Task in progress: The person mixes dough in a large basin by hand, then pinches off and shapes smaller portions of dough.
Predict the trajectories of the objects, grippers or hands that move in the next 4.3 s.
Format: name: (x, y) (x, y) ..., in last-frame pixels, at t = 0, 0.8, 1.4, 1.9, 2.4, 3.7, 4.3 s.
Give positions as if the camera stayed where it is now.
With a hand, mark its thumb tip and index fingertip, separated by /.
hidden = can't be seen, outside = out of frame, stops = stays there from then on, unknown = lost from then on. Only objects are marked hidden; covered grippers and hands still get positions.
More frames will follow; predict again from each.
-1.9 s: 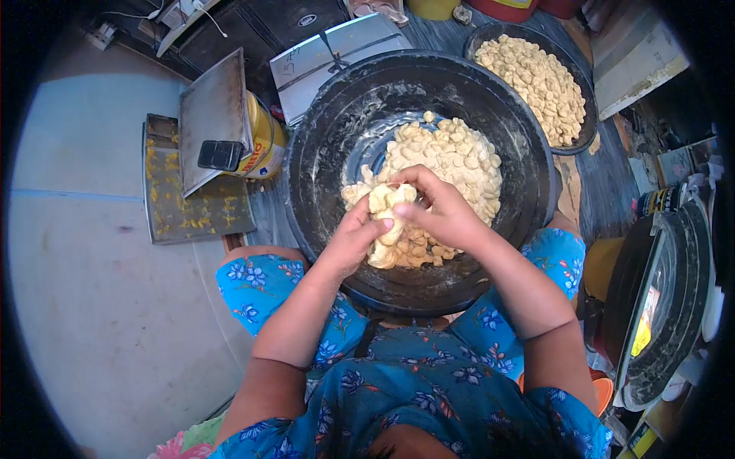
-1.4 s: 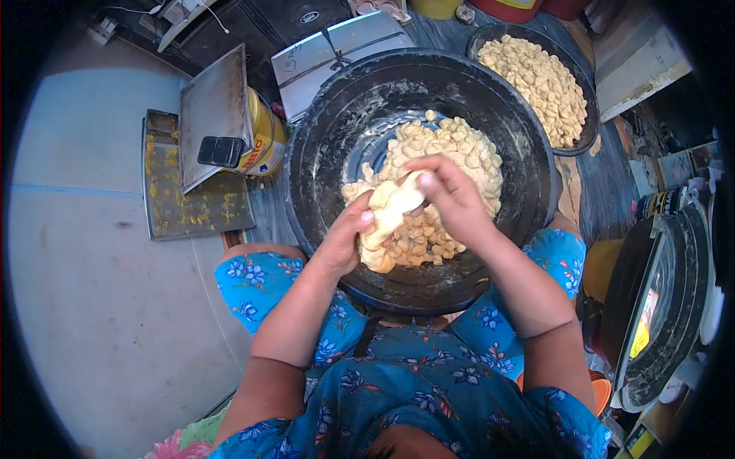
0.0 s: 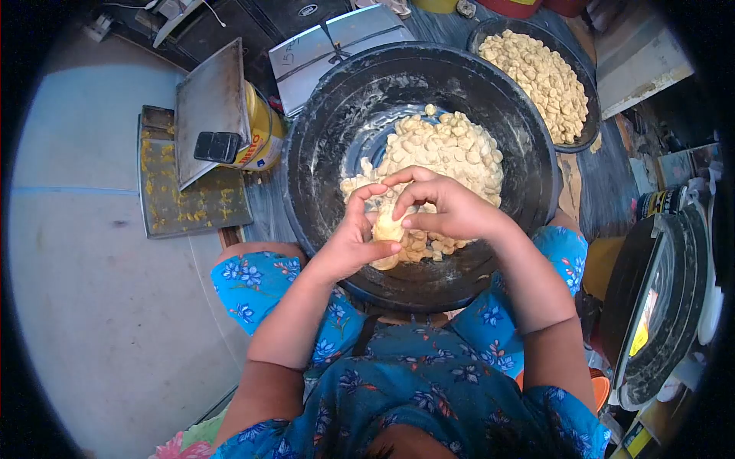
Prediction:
lump of pale dough: (388, 229) (393, 204) (389, 220) (381, 231) (372, 230) (379, 185) (392, 203)
left hand: (397, 244)/(386, 184) (379, 221)/(387, 200) (396, 229)/(399, 220) (380, 218)/(379, 184) (361, 207)/(373, 203) (355, 203)/(349, 171) (350, 183)/(356, 168)
right hand: (407, 221)/(396, 209) (472, 135)/(457, 127) (490, 129)/(488, 119) (385, 225)/(377, 205) (402, 193)/(395, 170) (381, 195)/(383, 188) (381, 191)/(373, 190)

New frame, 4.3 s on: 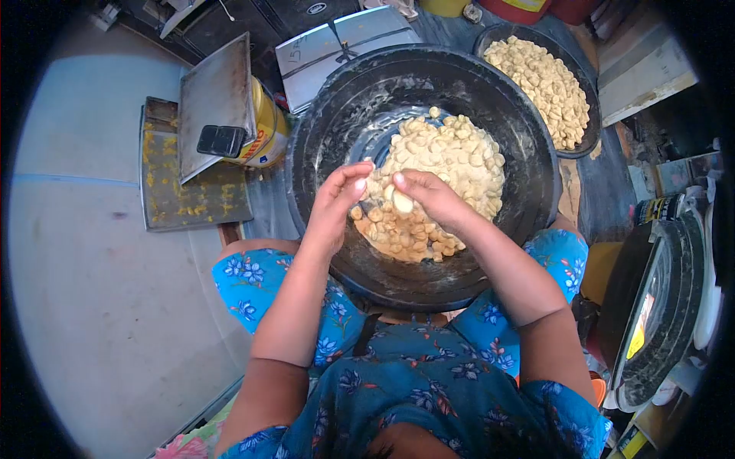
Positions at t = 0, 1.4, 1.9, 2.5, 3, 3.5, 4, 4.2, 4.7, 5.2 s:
lump of pale dough: hidden (394, 239) (415, 268) (398, 262) (390, 274) (385, 273) (384, 266) (386, 272) (387, 269) (377, 253)
left hand: (363, 179)/(367, 166) (386, 227)/(410, 211) (416, 244)/(432, 234) (408, 271)/(413, 252) (398, 279)/(404, 264) (381, 252)/(409, 222) (397, 260)/(396, 202) (383, 243)/(392, 197) (397, 248)/(404, 230) (384, 236)/(388, 221)
right hand: (392, 189)/(382, 188) (420, 242)/(408, 207) (458, 234)/(463, 203) (428, 242)/(424, 215) (522, 175)/(520, 159) (439, 226)/(436, 212) (438, 222)/(446, 194) (409, 272)/(407, 247) (433, 231)/(430, 200) (443, 207)/(453, 203)

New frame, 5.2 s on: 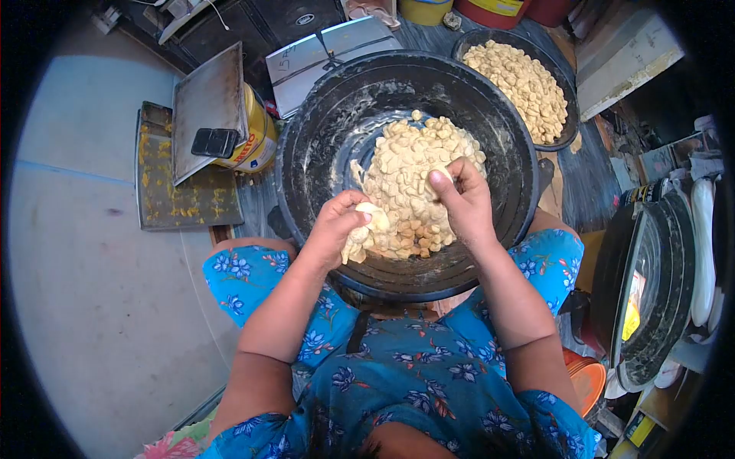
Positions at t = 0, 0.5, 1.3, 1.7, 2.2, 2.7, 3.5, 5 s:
lump of pale dough: (363, 232) (369, 240) (362, 238) (370, 226) (358, 231) (354, 223) (374, 215) hidden
left hand: (369, 214)/(372, 201) (367, 196)/(378, 186) (378, 212)/(382, 201) (381, 217)/(384, 200) (363, 208)/(360, 175) (354, 224)/(369, 186) (372, 201)/(369, 195) (386, 228)/(391, 235)
right hand: (423, 183)/(432, 181) (382, 232)/(379, 207) (424, 175)/(418, 167) (426, 173)/(419, 167) (393, 203)/(391, 178) (406, 189)/(401, 186) (408, 179)/(394, 183) (393, 169)/(398, 161)

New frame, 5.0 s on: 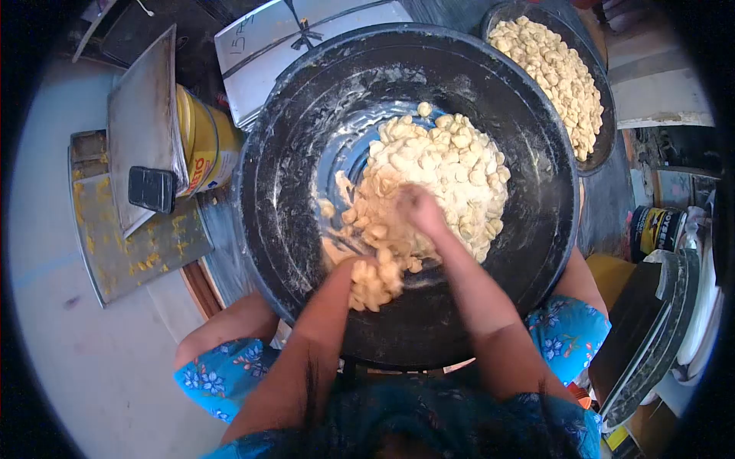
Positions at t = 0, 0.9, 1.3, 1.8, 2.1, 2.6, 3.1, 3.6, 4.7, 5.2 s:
lump of pale dough: hidden hidden hidden (368, 173) (375, 172) (354, 124) (386, 419) (359, 356) (378, 379) (401, 404)
pile of floured dough pieces: (419, 204) (421, 195) (416, 198) (421, 208) (427, 202) outside stops
left hand: (383, 259)/(388, 264) (407, 189)/(396, 167) (402, 179)/(385, 161) (380, 181)/(363, 168) (390, 180)/(373, 166) (374, 155)/(333, 106) (307, 401)/(406, 346) (333, 364)/(372, 309) (351, 366)/(386, 318) (385, 411)/(412, 325)
right hand: (396, 202)/(402, 185) (415, 139)/(430, 120) (411, 139)/(417, 125) (408, 179)/(411, 150) (389, 187)/(391, 162) (381, 170)/(374, 109) (425, 438)/(437, 423) outside (414, 409)/(415, 403) (441, 420)/(465, 404)

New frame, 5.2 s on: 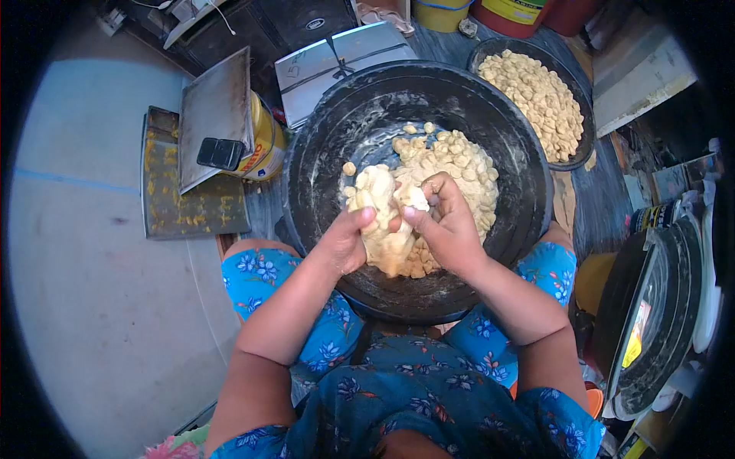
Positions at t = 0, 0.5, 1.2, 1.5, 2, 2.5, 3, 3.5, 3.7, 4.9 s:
lump of pale dough: (381, 216) (400, 220) (368, 203) (364, 202) (370, 206) (384, 208) (385, 214) (366, 219) (365, 224) (382, 223)
left hand: (370, 210)/(393, 186) (414, 245)/(418, 206) (371, 204)/(377, 180) (379, 215)/(377, 186) (359, 198)/(382, 188) (373, 205)/(392, 191) (371, 214)/(384, 191) (354, 211)/(371, 190) (347, 215)/(368, 191) (366, 192)/(391, 200)
right hand: (404, 212)/(419, 202) (419, 187)/(433, 178) (397, 228)/(393, 197) (413, 207)/(417, 193) (406, 214)/(405, 197) (418, 190)/(407, 168) (464, 157)/(457, 140) (415, 215)/(403, 176) (401, 241)/(385, 205) (404, 204)/(402, 190)

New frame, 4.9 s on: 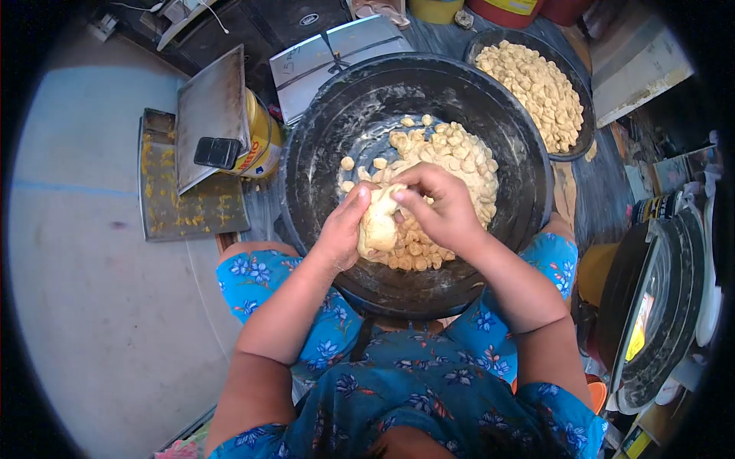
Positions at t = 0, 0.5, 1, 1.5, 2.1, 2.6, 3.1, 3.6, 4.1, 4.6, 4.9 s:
lump of pale dough: (378, 218) (372, 218) (373, 211) (360, 210) (363, 203) (363, 213) (361, 215) (362, 219) (365, 218) (362, 206) (356, 214)
left hand: (361, 187)/(387, 195) (359, 189)/(373, 185) (366, 200)/(366, 177) (381, 213)/(372, 197) (364, 202)/(362, 178) (347, 195)/(368, 173) (360, 203)/(368, 186) (357, 195)/(373, 185) (370, 206)/(380, 189) (369, 198)/(368, 189) (368, 197)/(369, 194)
right hand: (399, 198)/(397, 184) (406, 181)/(402, 163) (412, 175)/(407, 171) (424, 163)/(421, 144) (407, 206)/(402, 176) (406, 189)/(405, 167) (429, 156)/(421, 147) (421, 166)/(405, 160) (405, 190)/(399, 162) (388, 213)/(367, 197) (391, 213)/(381, 198)

